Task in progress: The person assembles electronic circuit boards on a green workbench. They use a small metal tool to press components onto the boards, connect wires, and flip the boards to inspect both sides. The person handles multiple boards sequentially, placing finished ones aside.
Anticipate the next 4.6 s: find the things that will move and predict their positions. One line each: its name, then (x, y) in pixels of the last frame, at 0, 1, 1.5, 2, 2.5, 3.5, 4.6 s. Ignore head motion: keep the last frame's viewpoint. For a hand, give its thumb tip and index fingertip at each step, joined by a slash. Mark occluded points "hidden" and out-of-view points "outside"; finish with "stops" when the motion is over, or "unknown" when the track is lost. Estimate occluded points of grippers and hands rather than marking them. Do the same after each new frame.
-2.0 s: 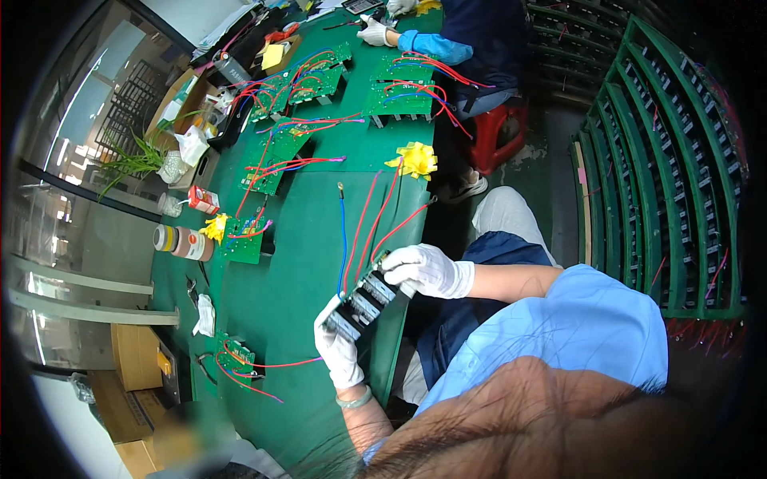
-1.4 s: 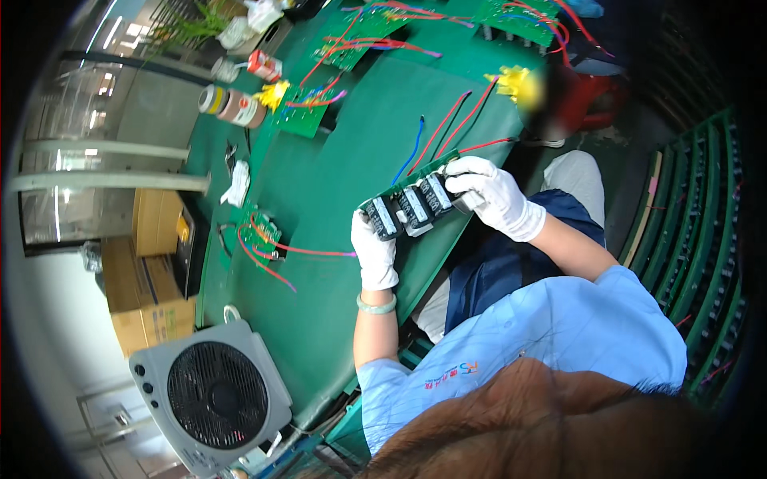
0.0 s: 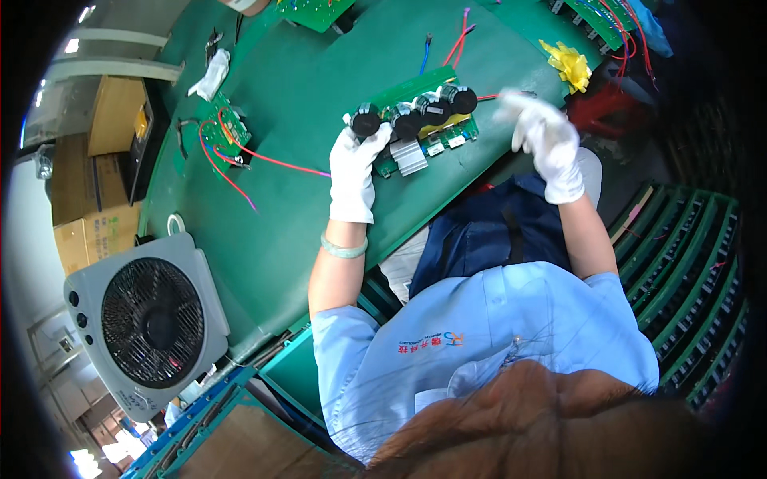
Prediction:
green circuit board with four black capacitors and wires: (419, 123) (409, 130) (409, 130) (408, 130) (405, 129) (410, 132) (410, 132)
small metal blade tool with white handle: hidden (465, 184) (491, 137) (521, 120) (519, 111) (467, 169) (509, 163)
right hand: (524, 115)/(506, 99) (469, 170)/(470, 164) (495, 132)/(494, 128) (501, 125)/(493, 124) (489, 120)/(473, 128) (459, 177)/(442, 171) (501, 173)/(492, 143)

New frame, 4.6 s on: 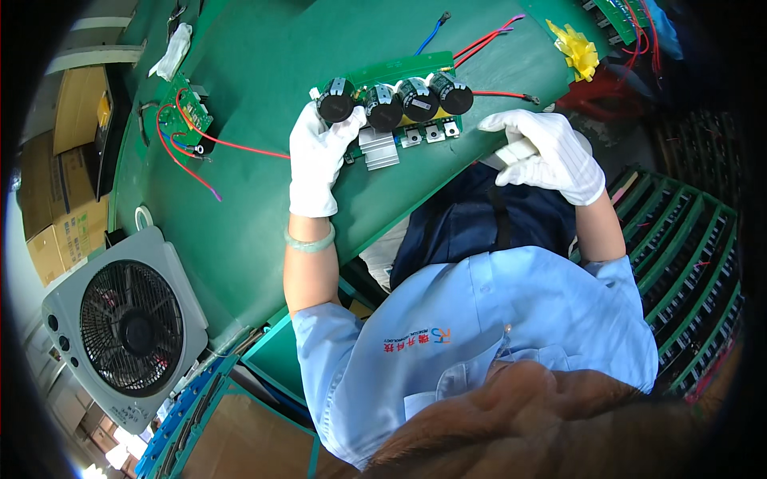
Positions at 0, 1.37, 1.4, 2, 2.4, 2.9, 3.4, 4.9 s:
small metal blade tool with white handle: (508, 154) hidden hidden hidden hidden hidden hidden (552, 95)
strip of yellow tape: (428, 117) (428, 117) (428, 117) (428, 117) (428, 117) (425, 117) (417, 144) hidden
left hand: (361, 113)/(344, 99) (364, 106)/(351, 97) (364, 106)/(351, 97) (367, 107)/(352, 96) (365, 106)/(352, 95) (367, 105)/(353, 96) (370, 102)/(357, 93) (362, 95)/(354, 89)
right hand: (499, 165)/(491, 130) (480, 100)/(481, 89) (479, 101)/(481, 89) (484, 96)/(486, 89) (481, 99)/(484, 91) (468, 108)/(480, 98) (451, 154)/(485, 156) (539, 99)/(533, 92)

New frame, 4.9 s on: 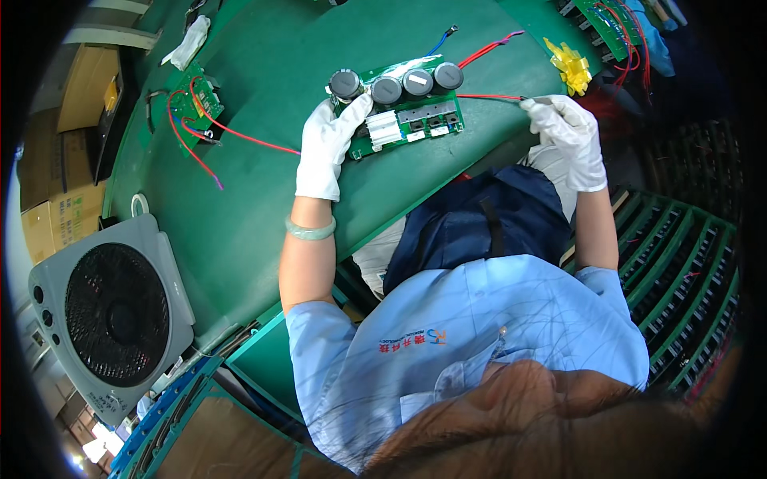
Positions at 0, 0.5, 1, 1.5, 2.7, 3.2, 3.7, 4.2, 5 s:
small metal blade tool with white handle: (545, 105) (454, 117) (456, 108) (467, 102) (453, 159) (462, 163) (463, 163) (461, 165) (467, 164)
left hand: (370, 97)/(361, 93) (376, 105)/(362, 95) (372, 100)/(361, 96) (371, 100)/(360, 95) (374, 119)/(351, 108) (366, 109)/(350, 100) (384, 135)/(357, 118) (381, 129)/(358, 118) (353, 102)/(346, 105)
right hand: (533, 108)/(528, 103) (429, 137)/(434, 64) (434, 121)/(431, 65) (449, 110)/(434, 62) (464, 179)/(467, 162) (474, 182)/(479, 163) (478, 189)/(481, 156) (480, 189)/(478, 164) (481, 183)/(483, 168)

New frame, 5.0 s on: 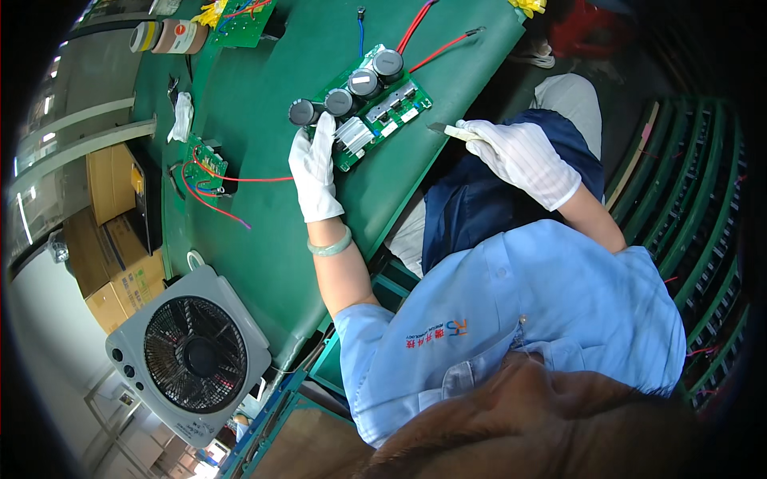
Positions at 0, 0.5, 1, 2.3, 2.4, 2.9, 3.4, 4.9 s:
green circuit board with four black capacitors and wires: (364, 108) (366, 110) (359, 107) (365, 89) (364, 87) (367, 86) (368, 88) (365, 105)
small metal blade tool with white handle: (454, 132) (465, 120) (433, 68) (442, 28) (441, 29) (444, 28) (447, 26) (441, 28)
left hand: (326, 117)/(326, 120) (322, 116)/(331, 129) (304, 123)/(326, 124) (305, 133)/(304, 121) (305, 134)/(304, 123) (306, 136)/(309, 125) (322, 135)/(314, 123) (310, 127)/(316, 134)
right hand: (475, 146)/(472, 129) (473, 140)/(475, 123) (418, 82)/(405, 66) (419, 50)/(406, 41) (419, 54)/(407, 43) (419, 53)/(408, 44) (426, 52)/(414, 40) (416, 47)/(417, 49)

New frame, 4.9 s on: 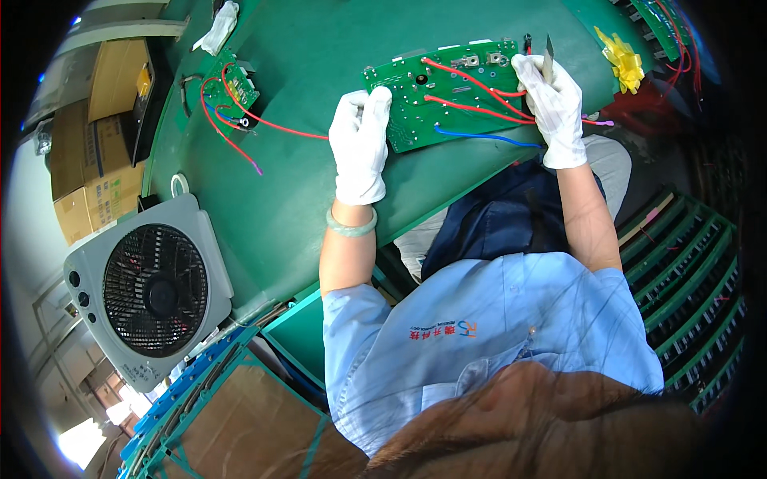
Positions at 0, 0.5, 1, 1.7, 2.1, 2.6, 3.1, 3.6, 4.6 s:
green circuit board with four black capacitors and wires: (443, 95) (445, 95) (449, 94) (431, 57) (431, 54) (463, 62) (465, 64) (456, 38) (423, 79)
small metal blade tool with white handle: (548, 60) (549, 60) (551, 61) (490, 152) (497, 82) (549, 52) (552, 45) (545, 61) (526, 101)
left hand: (377, 91)/(378, 101) (368, 90)/(375, 87) (372, 87)/(380, 84) (371, 82)/(373, 69) (412, 109)/(400, 83) (433, 127)/(444, 83) (411, 187)/(429, 72) (375, 104)/(416, 64) (336, 82)/(355, 61)
right hand: (517, 64)/(513, 64) (516, 64)/(513, 64) (519, 62)/(514, 61) (502, 133)/(486, 100) (490, 73)/(493, 27) (530, 53)/(518, 38) (532, 44)/(529, 40) (511, 39)/(512, 28) (499, 109)/(497, 66)

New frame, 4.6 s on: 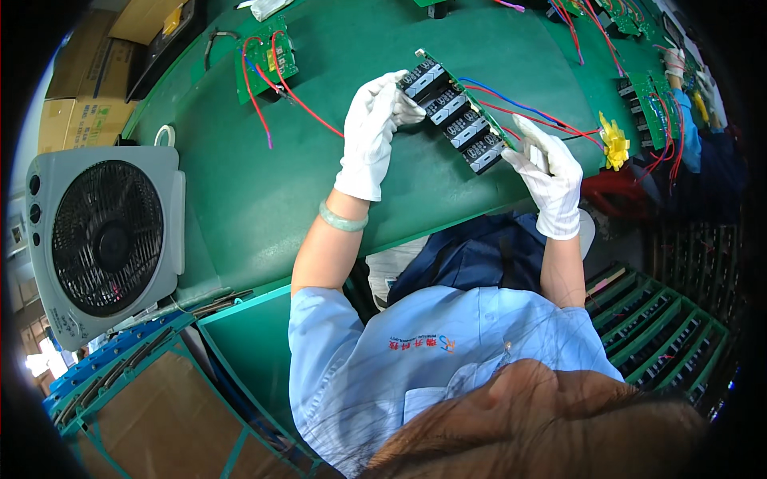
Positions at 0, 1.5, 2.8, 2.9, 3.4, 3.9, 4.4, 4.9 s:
green circuit board with four black capacitors and wires: (459, 113) (464, 110) (507, 114) (511, 114) (504, 111) (511, 113) (512, 113) (533, 121)
small metal blade tool with white handle: (536, 156) (542, 143) (572, 205) (584, 182) (613, 91) (603, 116) (588, 149) (564, 147)
left hand: (388, 86)/(403, 76) (398, 92)/(395, 76) (506, 185)/(490, 119) (513, 180)/(495, 121) (506, 168)/(496, 123) (514, 172)/(504, 126) stops
right hand: (509, 157)/(523, 121) (510, 145)/(507, 147) (563, 192)/(580, 176) (602, 188)/(611, 176) (604, 101)/(608, 94) (594, 98)/(590, 88) (594, 148)/(595, 126) (576, 143)/(584, 117)

